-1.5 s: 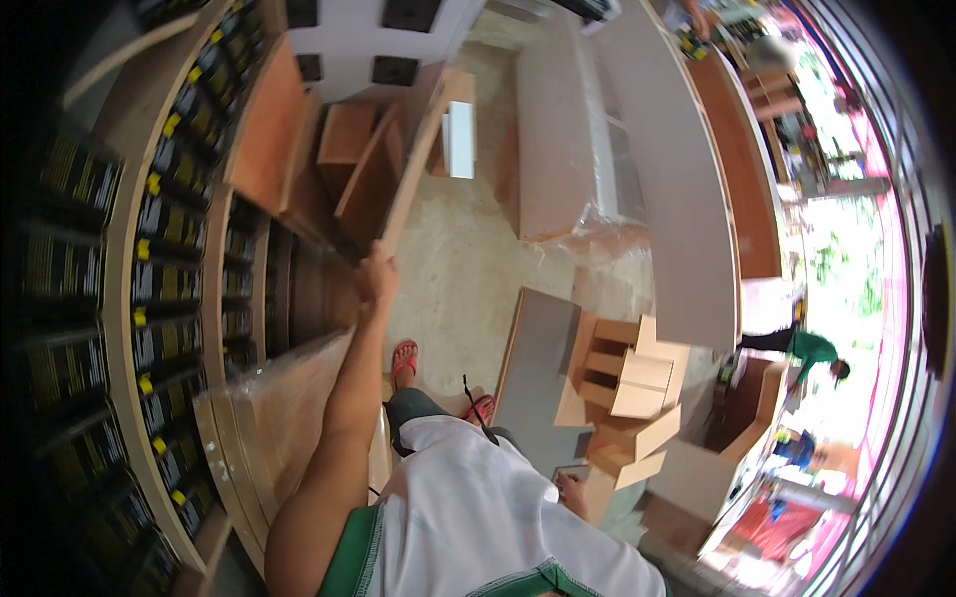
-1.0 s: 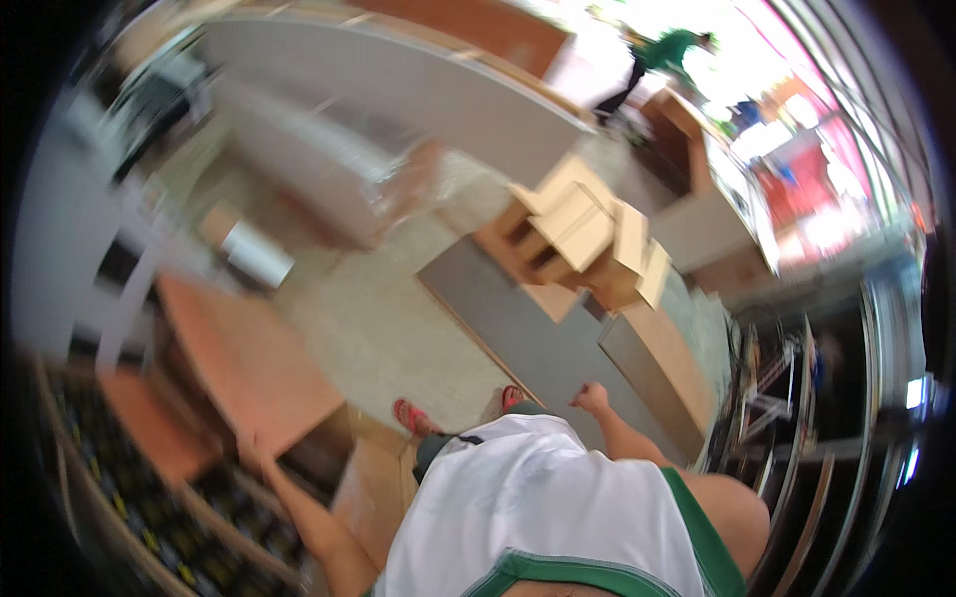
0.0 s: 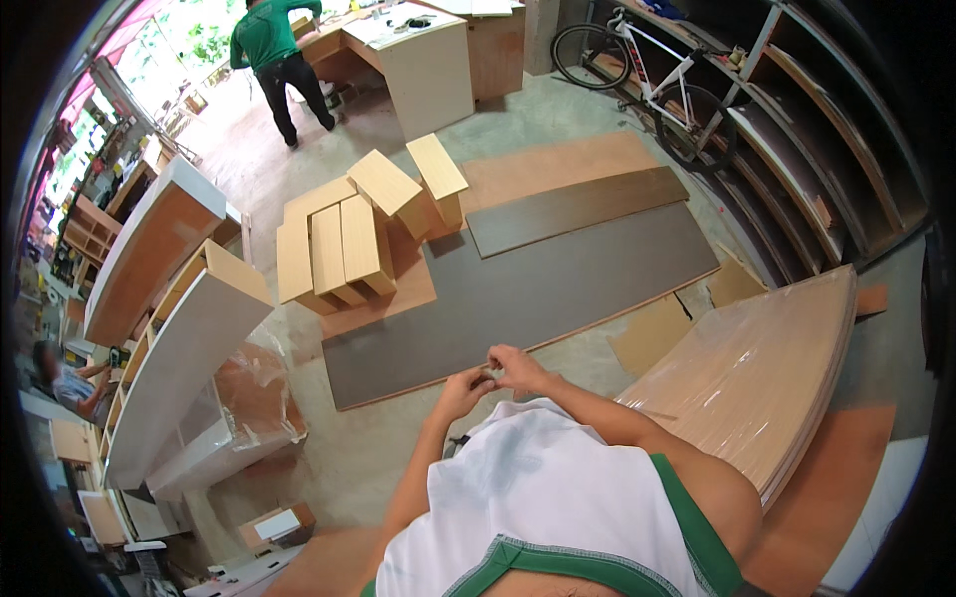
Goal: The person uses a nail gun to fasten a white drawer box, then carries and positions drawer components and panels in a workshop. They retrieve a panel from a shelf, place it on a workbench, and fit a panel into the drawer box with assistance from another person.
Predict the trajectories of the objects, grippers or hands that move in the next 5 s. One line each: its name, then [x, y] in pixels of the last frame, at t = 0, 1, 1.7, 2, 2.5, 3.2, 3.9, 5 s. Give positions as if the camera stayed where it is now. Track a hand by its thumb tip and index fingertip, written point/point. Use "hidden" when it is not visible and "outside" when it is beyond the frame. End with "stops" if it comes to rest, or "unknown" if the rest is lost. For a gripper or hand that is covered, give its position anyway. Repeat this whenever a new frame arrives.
left hand: [491, 386]/[490, 381] [559, 239]/[560, 240] [555, 182]/[552, 185] [576, 153]/[572, 157] [588, 124]/[582, 122] [529, 73]/[527, 74] [506, 38]/[503, 41] [474, 14]/[477, 17]
right hand: [491, 386]/[497, 365] [561, 237]/[572, 213] [559, 176]/[566, 154] [581, 146]/[582, 126] [583, 129]/[582, 115] [528, 71]/[525, 64] [504, 37]/[496, 32] [498, 3]/[498, 1]

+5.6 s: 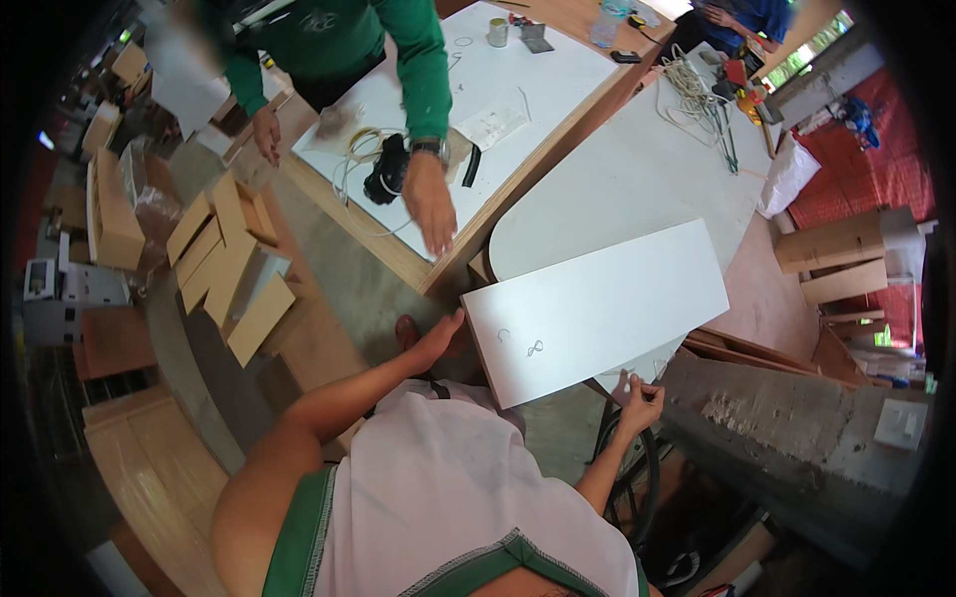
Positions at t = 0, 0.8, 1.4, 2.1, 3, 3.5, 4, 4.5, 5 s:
white and plywood panel marked C 8: [597, 309] [607, 308] [594, 293] [374, 289] [169, 129] [218, 73] [251, 57] [289, 24] outside
left hand: [462, 314]/[464, 329] [460, 293]/[485, 305] [437, 262]/[443, 264] [250, 341]/[251, 345] [124, 273]/[136, 239] [155, 158]/[167, 141] [209, 132]/[219, 132] [171, 57]/[187, 48] [197, 22]/[209, 14]
right hand: [637, 376]/[643, 391] [672, 349]/[657, 352] [661, 322]/[648, 310] [416, 223]/[389, 217] [282, 57]/[267, 71] [317, 41]/[297, 51] [289, 45]/[291, 44] [299, 7]/[301, 8] outside

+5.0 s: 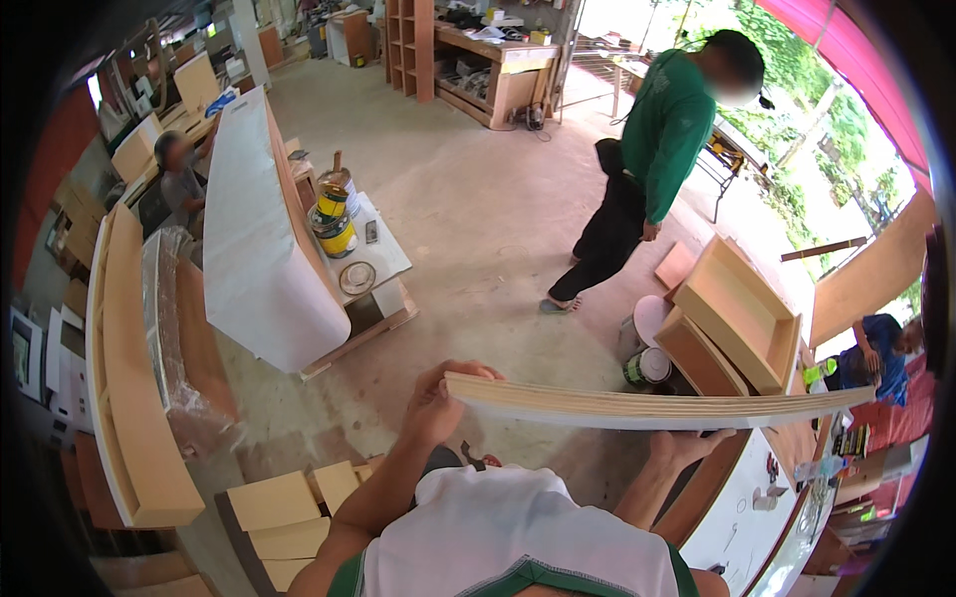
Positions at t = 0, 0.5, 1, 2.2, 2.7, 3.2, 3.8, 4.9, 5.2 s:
white and plywood panel marked C 8: [657, 409] [577, 228] [476, 125] [539, 89] [590, 84] [622, 86] [654, 100] [721, 125] [732, 134]
left hand: [437, 390]/[478, 373] [391, 233]/[421, 230] [353, 212]/[376, 206] [482, 46]/[486, 50] [543, 42]/[543, 43] [587, 48]/[584, 51] [626, 59]/[624, 62] [721, 100]/[720, 103] [740, 118]/[737, 122]
right hand: [734, 429]/[716, 398] [659, 254]/[659, 239] [520, 126]/[514, 131] [572, 129]/[557, 127] [613, 117]/[600, 117] [638, 118]/[630, 120] [659, 120]/[657, 122] [712, 141]/[715, 150] [720, 153]/[726, 156]

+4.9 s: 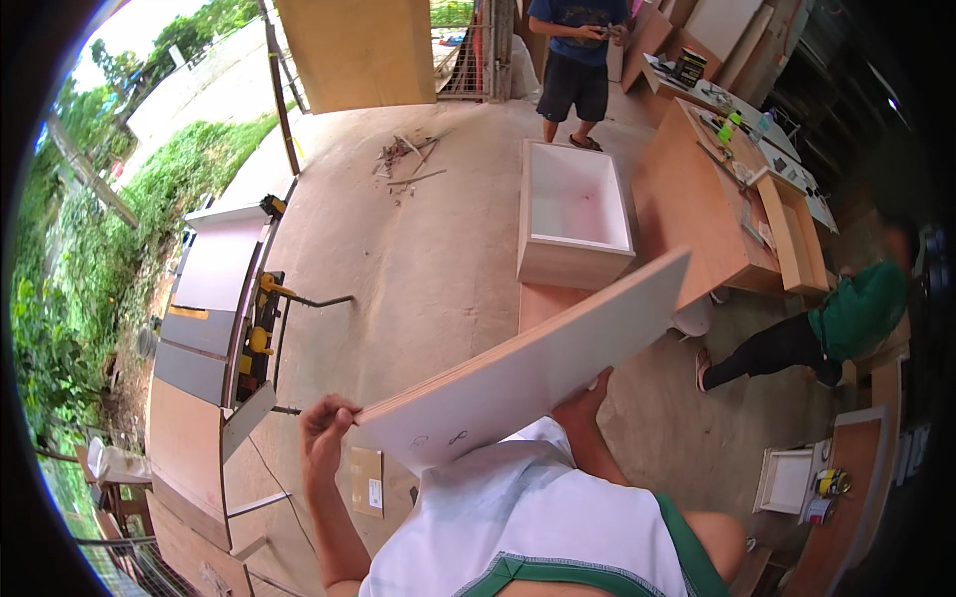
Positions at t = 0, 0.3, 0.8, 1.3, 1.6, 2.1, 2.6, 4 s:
white and plywood panel marked C 8: [530, 366] [551, 314] [577, 204] [601, 184] [566, 131] [544, 124] [551, 115] [539, 155]
left hand: [345, 411]/[353, 411] [343, 297]/[375, 303] [439, 183]/[453, 202] [474, 165]/[477, 184] [456, 128]/[465, 142] [454, 113]/[457, 127] [484, 80]/[478, 91] [544, 105]/[538, 109]
right hand: [614, 367]/[578, 350] [622, 331]/[598, 312] [627, 177]/[622, 180] [592, 128]/[581, 125] [603, 107]/[593, 98] [599, 95]/[591, 100] [605, 134]/[603, 143] [539, 209]/[535, 221]

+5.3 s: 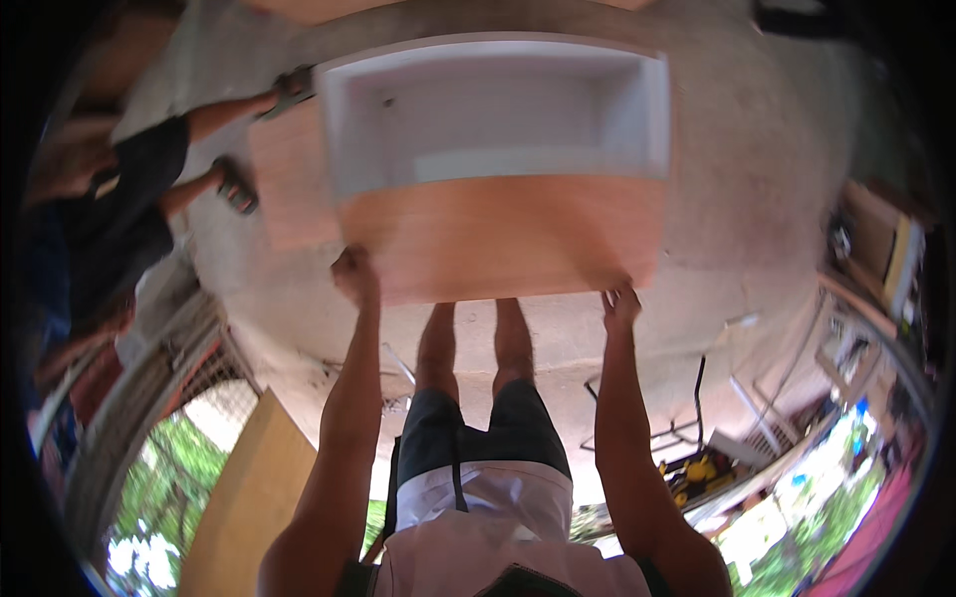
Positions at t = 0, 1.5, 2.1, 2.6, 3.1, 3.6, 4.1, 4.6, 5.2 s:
white and plywood panel marked C 8: [500, 236] [513, 234] [528, 223] [517, 219] [495, 226] [489, 227] [486, 226] [510, 224] [525, 217]
left hand: [357, 248]/[353, 250] [349, 244]/[334, 241] [342, 241]/[334, 254] [352, 244]/[336, 245] [368, 276]/[346, 263] [374, 302]/[348, 271] [372, 298]/[343, 267] [365, 293]/[340, 264] [358, 294]/[335, 265]
right hand: [624, 282]/[623, 276] [610, 280]/[606, 277] [631, 249]/[647, 243] [632, 250]/[646, 242] [640, 248]/[653, 243] [651, 245]/[666, 242] [627, 272]/[657, 241] [640, 284]/[639, 247] [640, 281]/[640, 247]

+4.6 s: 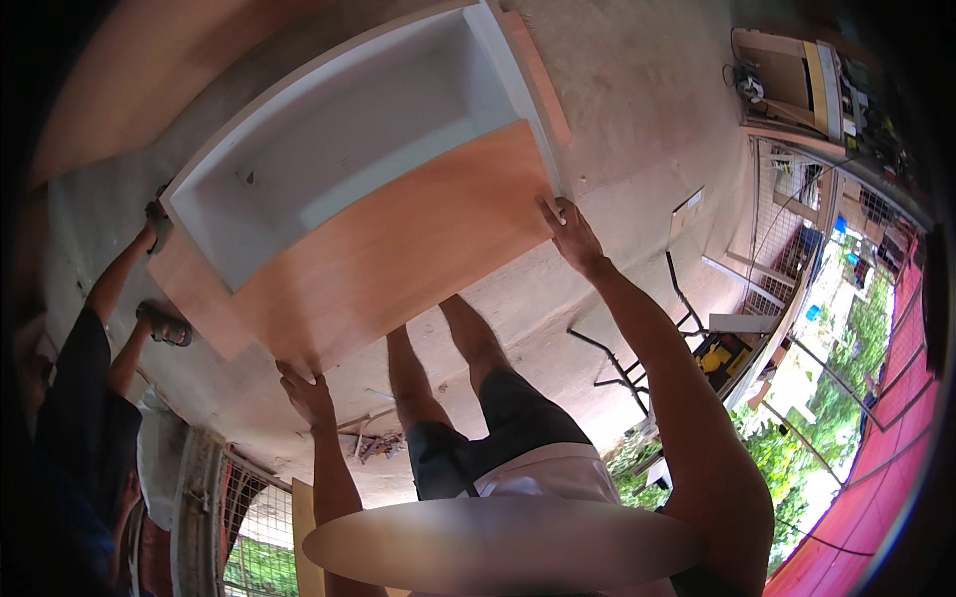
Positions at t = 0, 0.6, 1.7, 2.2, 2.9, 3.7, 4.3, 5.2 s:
left hand: [313, 370]/[277, 359] [309, 374]/[275, 360] [310, 374]/[279, 360] [311, 372]/[280, 359] [310, 374]/[283, 363] [329, 370]/[301, 370] [351, 376]/[346, 378] [663, 334]/[650, 320]
right hand: [561, 231]/[541, 198] [559, 229]/[542, 199] [560, 230]/[546, 203] [557, 233]/[545, 199] [558, 230]/[544, 198] [497, 312]/[527, 283] [531, 351]/[529, 340] [635, 347]/[638, 336]

